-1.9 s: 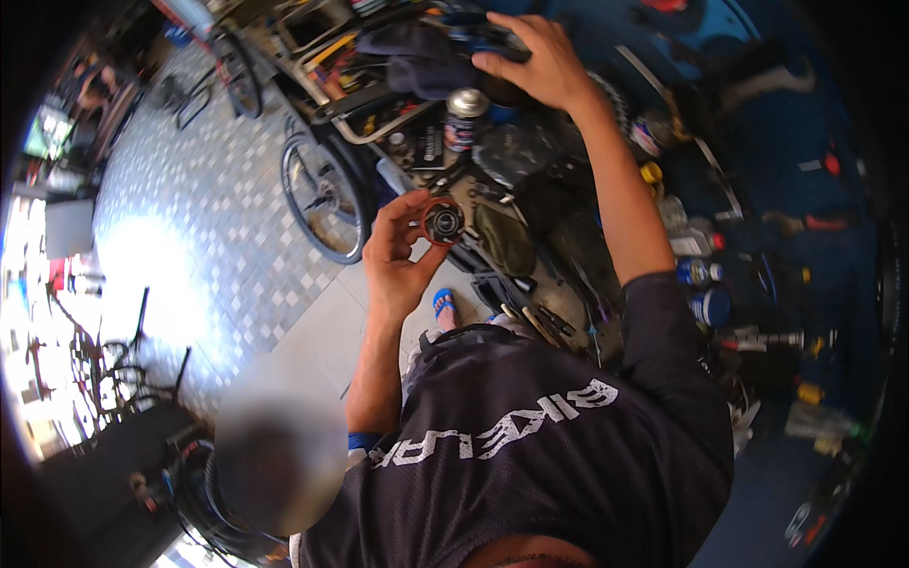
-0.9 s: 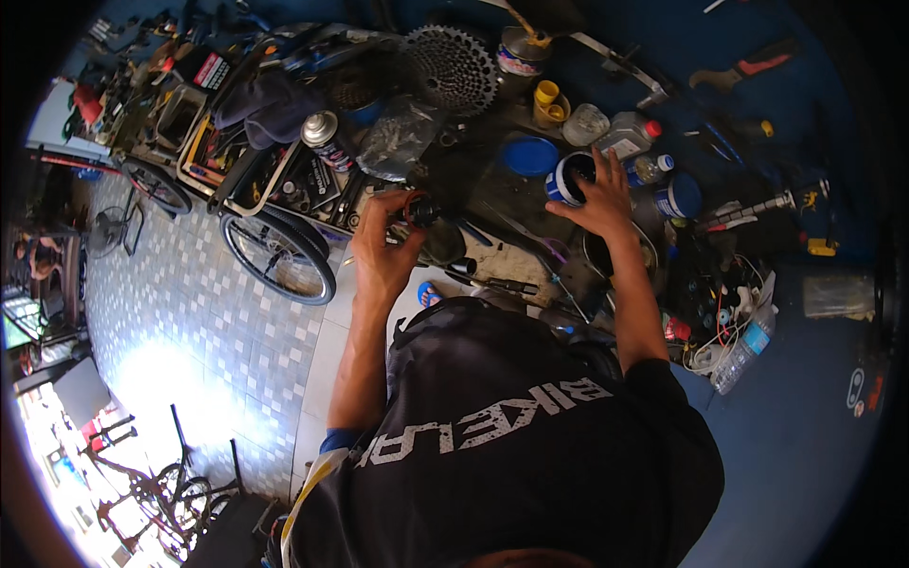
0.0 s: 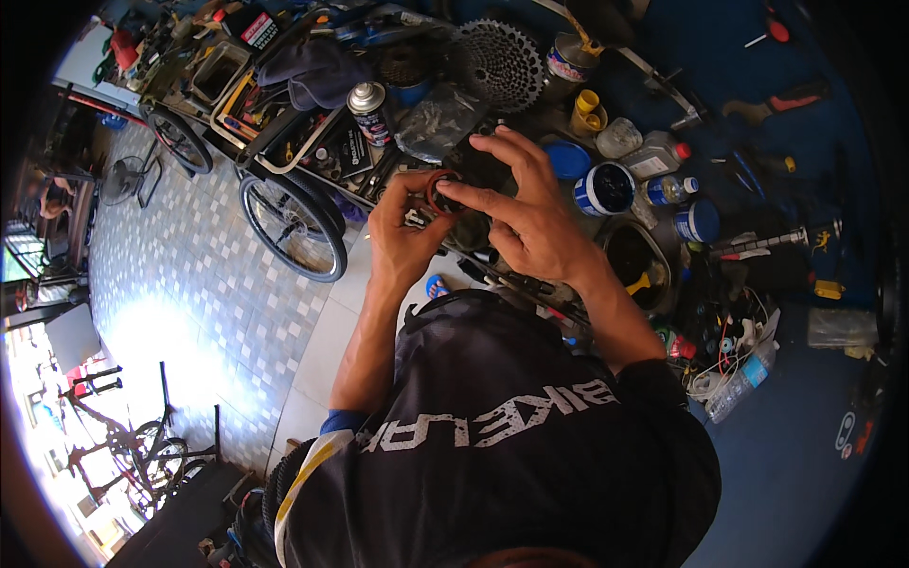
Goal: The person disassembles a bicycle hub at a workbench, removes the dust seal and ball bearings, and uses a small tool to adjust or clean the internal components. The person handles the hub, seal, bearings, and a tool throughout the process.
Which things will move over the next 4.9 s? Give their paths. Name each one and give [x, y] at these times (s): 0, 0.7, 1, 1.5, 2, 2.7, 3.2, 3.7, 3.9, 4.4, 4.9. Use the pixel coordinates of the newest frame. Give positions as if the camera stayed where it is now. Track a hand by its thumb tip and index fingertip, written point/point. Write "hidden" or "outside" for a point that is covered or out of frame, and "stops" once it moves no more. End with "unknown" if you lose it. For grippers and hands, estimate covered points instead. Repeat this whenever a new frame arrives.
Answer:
left hand: [453, 210]/[437, 176] [450, 213]/[437, 183] [447, 219]/[427, 192] [457, 221]/[443, 194] [460, 219]/[446, 184] [446, 221]/[435, 187] [448, 222]/[434, 189] [449, 225]/[434, 191] stops
right hand: [498, 216]/[444, 194] [496, 214]/[443, 199] [568, 176]/[575, 142] [575, 209]/[600, 186] [527, 237]/[525, 172] [448, 276]/[446, 201] [464, 283]/[453, 206] [453, 281]/[447, 213] [456, 273]/[451, 205] [457, 283]/[450, 219] [458, 286]/[448, 218]

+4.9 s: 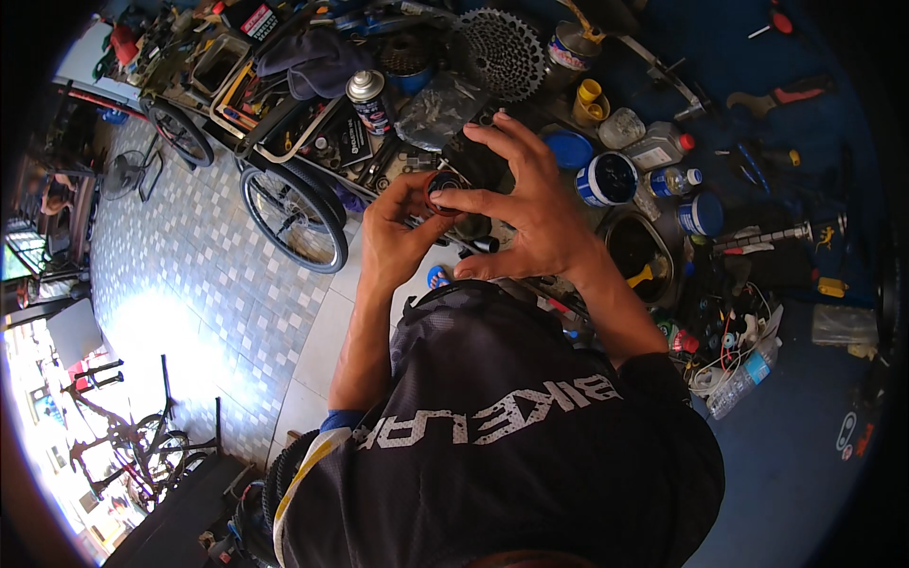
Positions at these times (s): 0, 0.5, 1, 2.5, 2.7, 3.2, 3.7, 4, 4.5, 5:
black freehub body with red seal ring: [446, 193] [445, 192] [444, 194] [420, 190] [423, 194] [447, 190] [441, 196] stops
left hand: [452, 216]/[440, 180] [448, 215]/[437, 181] [452, 219]/[439, 182] [433, 210]/[416, 179] [433, 215]/[418, 177] [446, 215]/[439, 173] [442, 219]/[435, 178] stops
right hand: [457, 273]/[447, 204] [456, 262]/[460, 201] [457, 275]/[456, 206] [577, 204]/[604, 178] [580, 204]/[607, 183] [486, 277]/[483, 204] [472, 276]/[469, 208] [465, 286]/[459, 217] [477, 271]/[475, 200] [474, 268]/[472, 202]

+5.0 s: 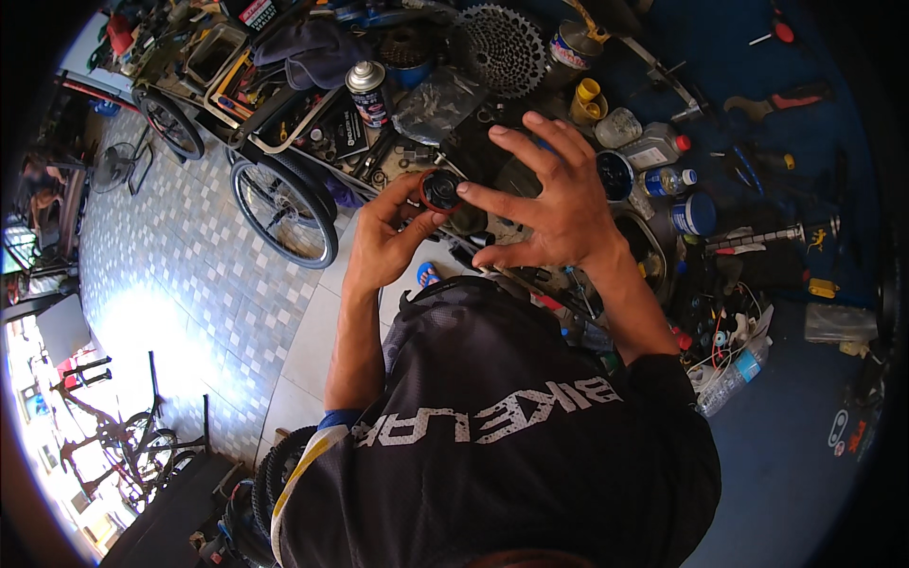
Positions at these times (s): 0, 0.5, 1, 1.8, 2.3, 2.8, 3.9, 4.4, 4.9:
black freehub body with red seal ring: [439, 190] [442, 195] [447, 209] [442, 195] [437, 193] [432, 187] [429, 180] [425, 175] [413, 179]
left hand: [444, 216]/[437, 174] [442, 220]/[438, 178] [447, 235]/[450, 193] [436, 213]/[443, 183] [438, 214]/[437, 180] [438, 207]/[429, 171] [430, 189]/[427, 186] [395, 170]/[435, 179] [380, 165]/[424, 198]
right hand: [475, 262]/[474, 195] [480, 260]/[475, 194] [475, 267]/[460, 188] [475, 265]/[475, 184] [460, 258]/[471, 186] [458, 272]/[470, 198] [457, 265]/[459, 188] [466, 258]/[462, 183] [465, 261]/[453, 179]

